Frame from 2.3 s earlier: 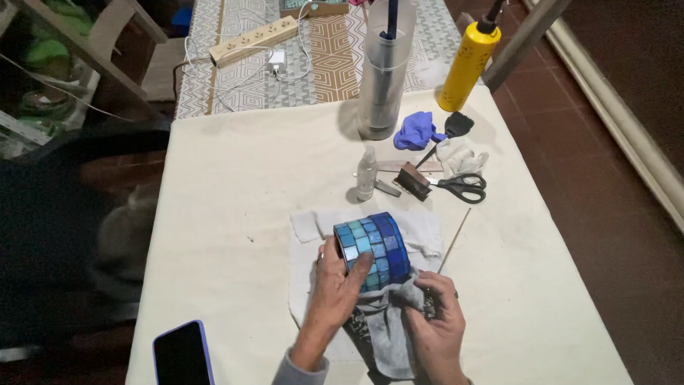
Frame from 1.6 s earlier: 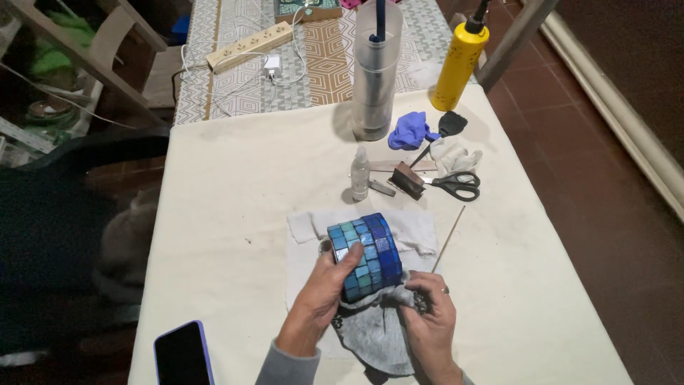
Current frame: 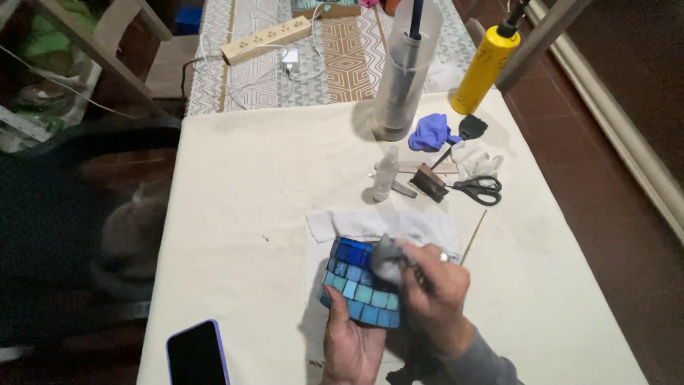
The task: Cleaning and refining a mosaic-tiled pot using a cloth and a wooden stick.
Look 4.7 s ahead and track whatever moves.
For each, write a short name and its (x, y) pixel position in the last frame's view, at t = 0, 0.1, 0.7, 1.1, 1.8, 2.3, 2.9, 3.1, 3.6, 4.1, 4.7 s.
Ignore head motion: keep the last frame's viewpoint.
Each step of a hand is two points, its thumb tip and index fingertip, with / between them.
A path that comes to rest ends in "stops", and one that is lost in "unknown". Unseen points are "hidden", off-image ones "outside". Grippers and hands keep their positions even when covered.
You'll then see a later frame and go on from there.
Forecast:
blue mosaic-tiled pot: (363, 282) (367, 279) (363, 266) (352, 265) (339, 289) (350, 293) (342, 297) (340, 295) (351, 292) (348, 280) (344, 312)
grey and black patterned cloth: (393, 273) (395, 305) (374, 291) (362, 295) (393, 300) (417, 323) (409, 287) (406, 301) (402, 310) (380, 293) (347, 289)
left hand: (329, 288)/(358, 256) (325, 291)/(359, 274) (312, 288)/(353, 271) (355, 316)/(343, 301) (301, 310)/(330, 277) (277, 291)/(327, 256) (379, 330)/(362, 303) (368, 322)/(359, 306) (358, 335)/(361, 310) (334, 322)/(348, 312) (367, 354)/(370, 315)
right hand: (400, 261)/(399, 243) (364, 307)/(360, 294) (348, 312)/(353, 302) (320, 332)/(334, 318) (377, 327)/(373, 316) (440, 313)/(436, 302) (400, 304)/(403, 282) (398, 333)/(403, 310) (384, 342)/(391, 338) (344, 320)/(350, 300) (357, 289)/(345, 266)

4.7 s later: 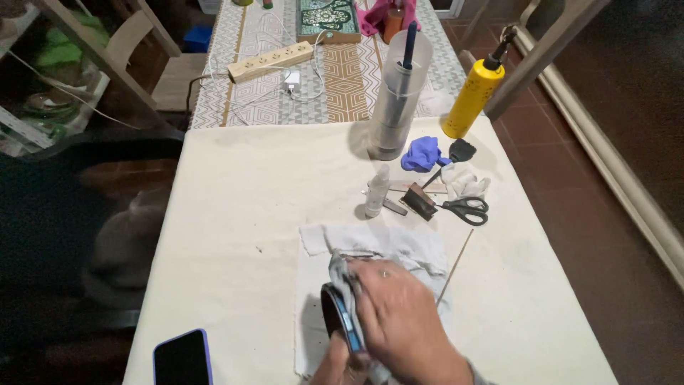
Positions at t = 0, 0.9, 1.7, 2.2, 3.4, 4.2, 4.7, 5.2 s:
blue mosaic-tiled pot: (344, 318) (356, 302) (361, 288) (344, 302) (336, 299) (357, 299) (347, 301) (344, 304)
grey and black patterned cloth: (348, 291) (381, 321) (388, 316) (393, 323) (389, 320) (397, 326) (411, 318) (373, 293)
left hand: (366, 359)/(369, 322) (331, 340)/(348, 327) (293, 353)/(363, 299) (319, 300)/(349, 286) (303, 303)/(341, 290) (317, 319)/(338, 289) (320, 322)/(326, 289) (339, 326)/(336, 281)
right hand: (359, 291)/(347, 269) (372, 345)/(373, 338) (357, 346)/(360, 337) (384, 334)/(384, 308) (356, 369)/(345, 339) (356, 355)/(347, 344) (390, 310)/(383, 289) (367, 309)/(366, 287)

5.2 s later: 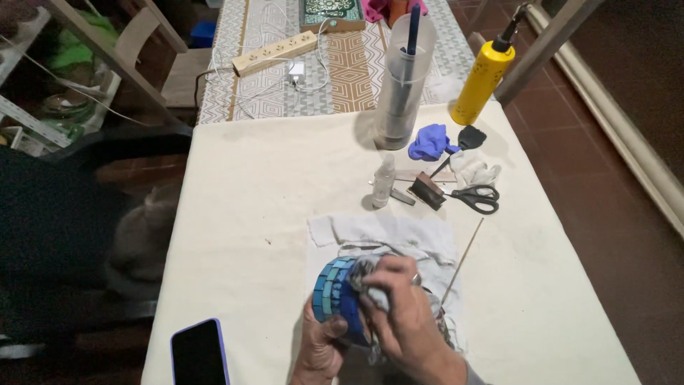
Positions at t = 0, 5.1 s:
grey and black patterned cloth: (374, 289) (350, 303)
right hand: (368, 304)/(367, 283) (354, 282)/(348, 286)

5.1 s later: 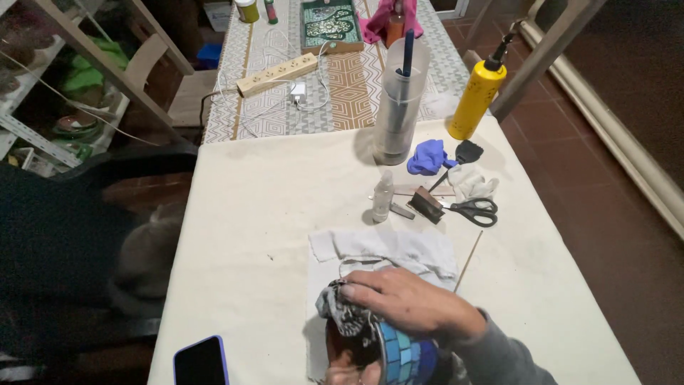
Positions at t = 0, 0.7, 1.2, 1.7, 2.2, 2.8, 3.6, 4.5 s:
blue mosaic-tiled pot: hidden (366, 356) (380, 335) (367, 312) (358, 316) (352, 319) (332, 315) (350, 316)
grey and black patterned cloth: (346, 310) (335, 305) (351, 296) (391, 262) (385, 263) (412, 280) (389, 313) (386, 258)
right hand: (349, 289)/(345, 294) (350, 303)/(354, 278) (398, 310)/(385, 308) (414, 290)/(387, 285) (398, 261)/(366, 288) (397, 318)/(389, 278) (391, 316)/(379, 296) (399, 280)/(386, 283)

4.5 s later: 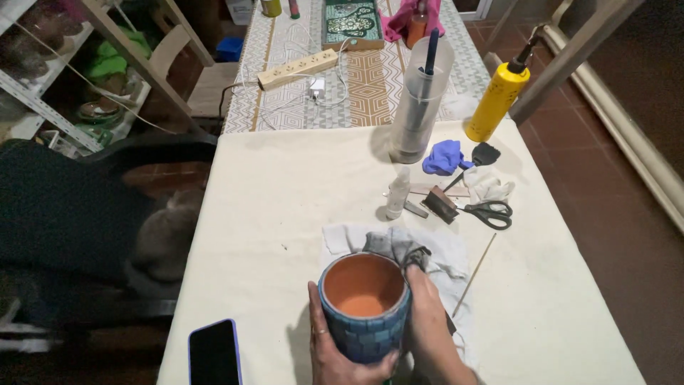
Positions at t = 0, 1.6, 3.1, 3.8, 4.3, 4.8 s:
blue mosaic-tiled pot: (364, 308) (366, 324) (362, 332) (365, 325) (374, 345) (371, 374)
grey and black patterned cloth: (402, 255) (388, 267) (390, 282) (391, 277) (396, 305) (372, 323)
right hand: (415, 277)/(400, 279) (409, 285)/(406, 296) (393, 289)/(384, 299) (397, 303)/(380, 295) (376, 295)/(378, 310) (367, 292)/(386, 318)

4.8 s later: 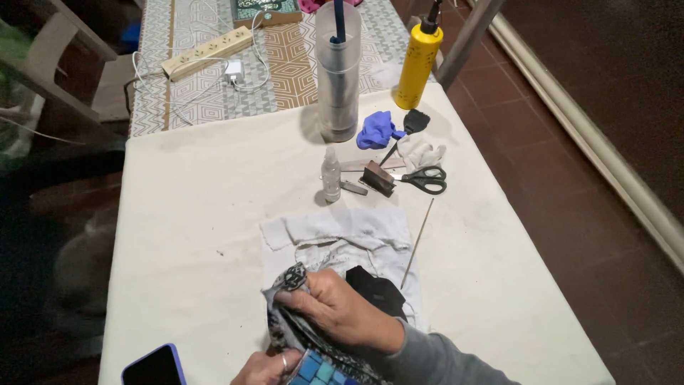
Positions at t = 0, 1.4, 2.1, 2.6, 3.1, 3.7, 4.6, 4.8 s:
blue mosaic-tiled pot: (318, 366) (317, 301) (324, 316) (321, 312) stops
grey and black patterned cloth: (305, 319) (325, 313) stops
thin wooden stick: (417, 244) (448, 245) (401, 335) (377, 345) (364, 342) (360, 339) stops
left hand: (298, 371)/(315, 360) (319, 335)/(327, 318) (317, 335)/(327, 337) (321, 337)/(328, 326) (322, 340)/(328, 323) (321, 341)/(325, 322) (321, 342)/(326, 332) (320, 343)/(322, 322)
right hand: (286, 292)/(312, 314) (437, 252)/(438, 249) (379, 323)/(388, 317) (363, 340)/(376, 335) (353, 340)/(369, 347) (348, 338)/(362, 341) stops

